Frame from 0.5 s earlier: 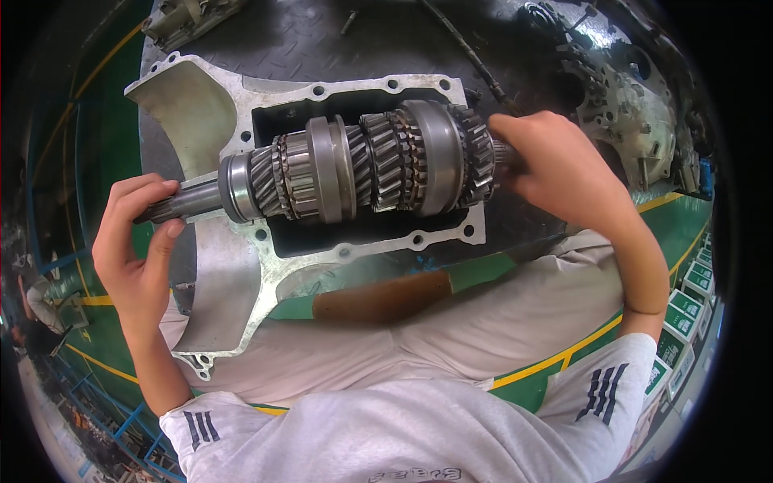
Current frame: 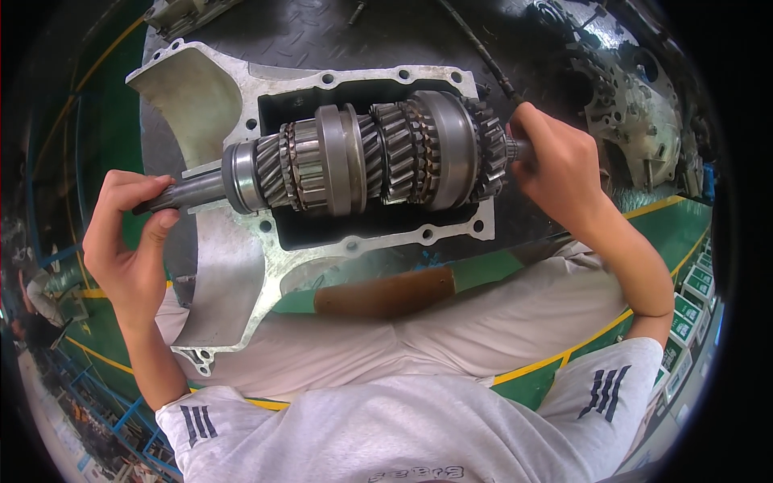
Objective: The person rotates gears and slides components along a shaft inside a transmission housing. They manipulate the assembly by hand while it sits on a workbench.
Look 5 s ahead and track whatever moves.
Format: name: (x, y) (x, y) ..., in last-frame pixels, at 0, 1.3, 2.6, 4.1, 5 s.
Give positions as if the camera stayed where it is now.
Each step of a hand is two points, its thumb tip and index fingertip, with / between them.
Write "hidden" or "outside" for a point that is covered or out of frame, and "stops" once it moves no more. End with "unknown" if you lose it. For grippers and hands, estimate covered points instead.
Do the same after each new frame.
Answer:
left hand: (178, 205)/(159, 183) (188, 208)/(171, 175) (187, 165)/(206, 137) (189, 193)/(203, 163) (192, 192)/(204, 165)
right hand: (520, 152)/(524, 130) (531, 166)/(528, 139) (528, 151)/(531, 141) (509, 162)/(516, 151) (516, 169)/(518, 156)

